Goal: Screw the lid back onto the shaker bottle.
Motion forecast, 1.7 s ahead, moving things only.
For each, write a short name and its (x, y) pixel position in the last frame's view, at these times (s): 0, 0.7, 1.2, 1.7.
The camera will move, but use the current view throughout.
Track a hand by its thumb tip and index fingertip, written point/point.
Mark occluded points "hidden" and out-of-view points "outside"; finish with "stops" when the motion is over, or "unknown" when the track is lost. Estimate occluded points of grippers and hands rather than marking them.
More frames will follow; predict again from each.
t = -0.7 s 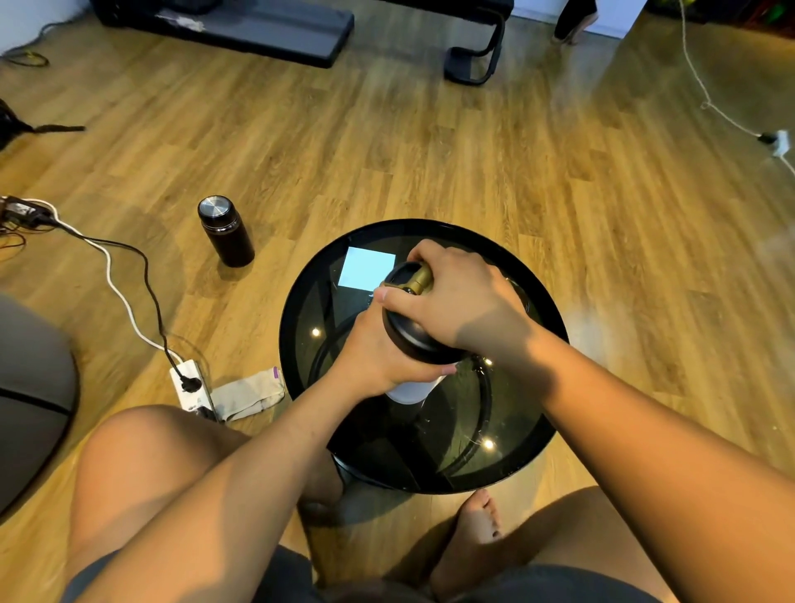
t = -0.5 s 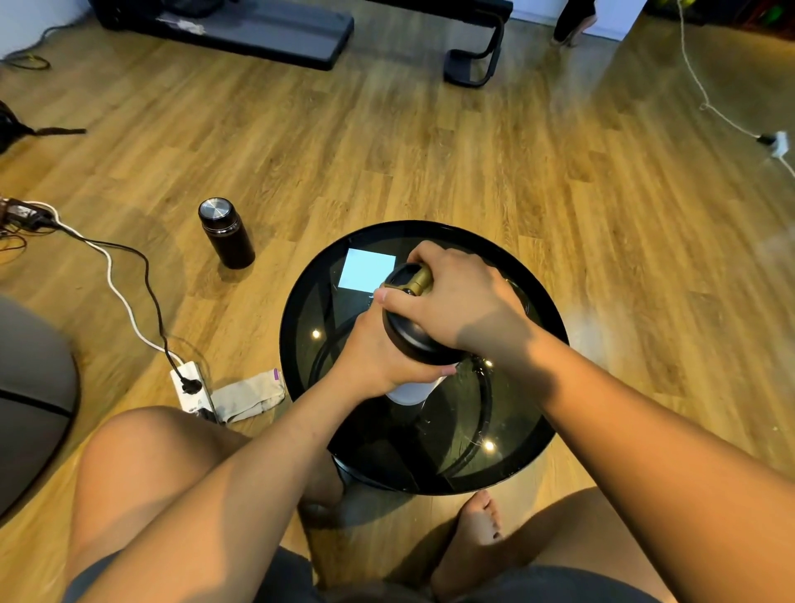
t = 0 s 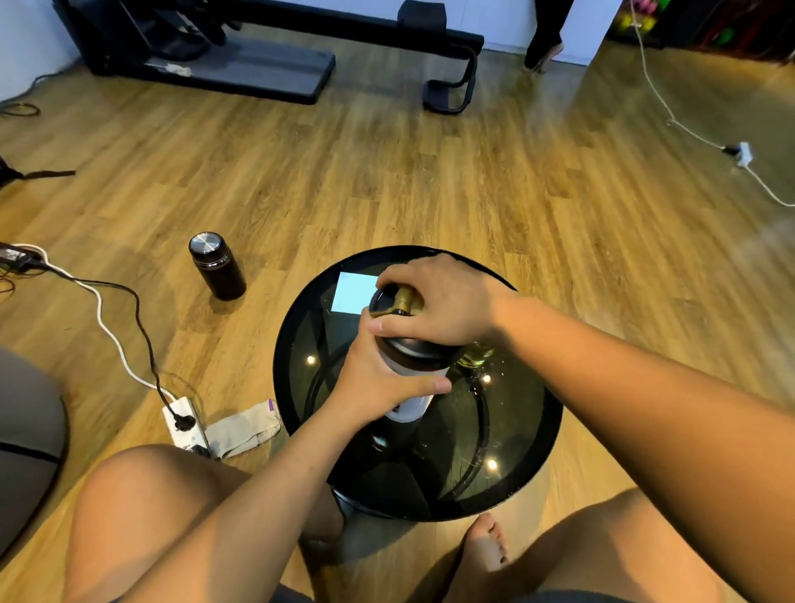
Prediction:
left hand: (443, 387)/(402, 315) (437, 377)/(426, 341) (438, 376)/(427, 335) (443, 381)/(434, 334)
right hand: (369, 324)/(378, 290) (370, 324)/(383, 285) (368, 310)/(396, 280) (368, 310)/(399, 271)

